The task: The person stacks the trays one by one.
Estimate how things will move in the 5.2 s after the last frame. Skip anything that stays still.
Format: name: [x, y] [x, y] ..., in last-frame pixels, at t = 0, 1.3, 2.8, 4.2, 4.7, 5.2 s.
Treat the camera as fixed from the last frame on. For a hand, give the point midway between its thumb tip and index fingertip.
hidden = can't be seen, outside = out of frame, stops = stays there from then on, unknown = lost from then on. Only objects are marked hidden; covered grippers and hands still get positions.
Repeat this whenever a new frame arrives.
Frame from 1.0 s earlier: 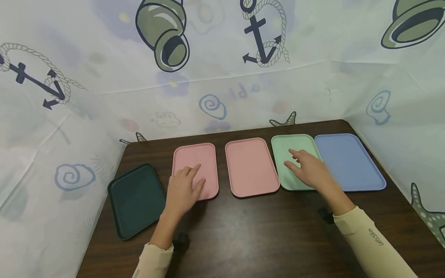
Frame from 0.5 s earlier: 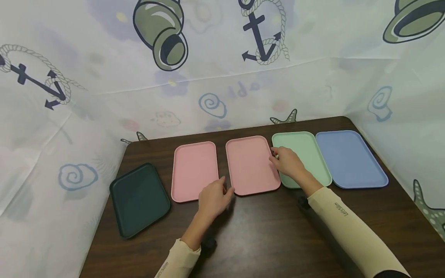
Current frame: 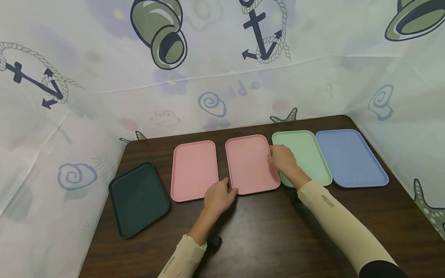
left hand: [228, 189] [218, 184] [219, 188] [203, 189] [164, 188] [168, 194]
right hand: [264, 156] [262, 160] [260, 158] [245, 153] [215, 171] [211, 181]

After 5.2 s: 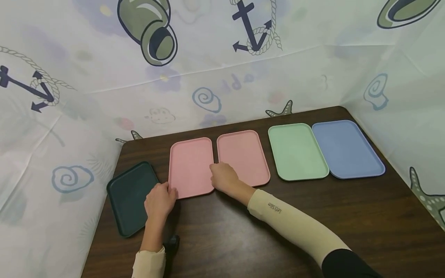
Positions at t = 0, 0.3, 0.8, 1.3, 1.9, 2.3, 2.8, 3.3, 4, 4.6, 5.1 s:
pink tray: [192, 168] [192, 168] [191, 168] [191, 170] [200, 159] [220, 154] [241, 152] [244, 156] stops
left hand: [166, 192] [164, 189] [165, 187] [164, 189] [175, 182] [194, 176] [214, 172] [218, 174] [218, 176] stops
right hand: [208, 177] [208, 179] [208, 179] [208, 175] [220, 160] [241, 157] [261, 157] [262, 163] stops

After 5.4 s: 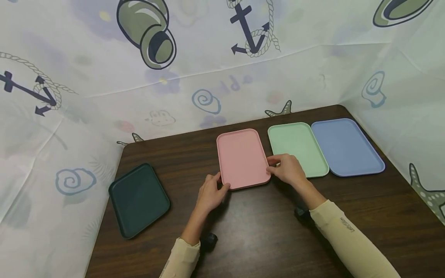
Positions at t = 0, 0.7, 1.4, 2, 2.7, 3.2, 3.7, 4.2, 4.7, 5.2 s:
light green tray: [298, 150] [298, 150] [298, 150] [298, 150] [298, 150] [298, 151] [299, 151] [298, 146] [291, 141] [270, 141]
left hand: [219, 177] [241, 176] [278, 190] [279, 178] [278, 170] [277, 169] [276, 169] [275, 168] [268, 168] [246, 164]
right hand: [262, 163] [309, 159] [320, 165] [320, 166] [319, 168] [318, 168] [319, 168] [319, 166] [312, 162] [293, 159]

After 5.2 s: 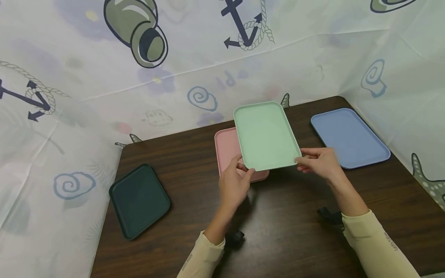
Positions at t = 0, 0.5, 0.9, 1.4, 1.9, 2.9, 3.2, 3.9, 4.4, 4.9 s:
light green tray: [267, 136] [244, 144] [241, 147] [240, 152] stops
left hand: [243, 161] [221, 170] [218, 173] [216, 174] [216, 175] [217, 177] [218, 178] [189, 192] [129, 225] [118, 235]
right hand: [292, 154] [267, 160] [262, 163] [259, 166] [259, 167] [260, 168] [259, 168] [249, 166] [210, 200] [183, 209]

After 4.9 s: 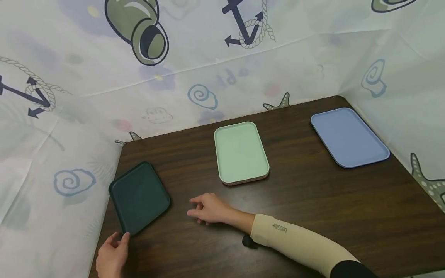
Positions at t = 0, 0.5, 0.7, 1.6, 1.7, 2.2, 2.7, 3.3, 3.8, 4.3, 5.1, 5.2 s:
dark green tray: [140, 198] [140, 199] [140, 198] [146, 203] [147, 203] [150, 204] [153, 202] [155, 193] [168, 176] [193, 161] [228, 149] [231, 149]
left hand: [117, 232] [120, 231] [120, 231] [127, 237] [128, 237] [130, 237] [133, 235] [135, 226] [146, 208] [170, 193] [202, 175] [206, 174]
right hand: [183, 207] [169, 208] [169, 206] [169, 202] [170, 202] [173, 203] [178, 201] [182, 196] [194, 184] [218, 174] [250, 166] [253, 166]

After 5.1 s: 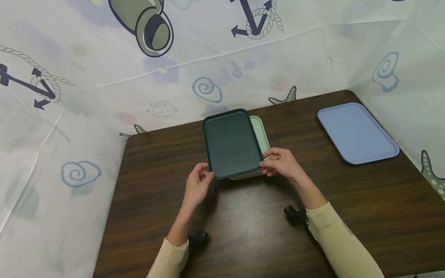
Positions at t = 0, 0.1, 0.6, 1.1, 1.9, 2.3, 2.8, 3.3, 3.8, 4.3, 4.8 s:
dark green tray: [233, 144] [236, 143] [244, 144] stops
left hand: [207, 170] [210, 169] [218, 166] [220, 166] [220, 165] [220, 167] [223, 170] [224, 176] [227, 183] [241, 190] [291, 184]
right hand: [255, 161] [258, 161] [265, 161] [267, 162] [267, 161] [266, 161] [267, 160] [272, 161] [328, 154] [390, 149] [398, 150]

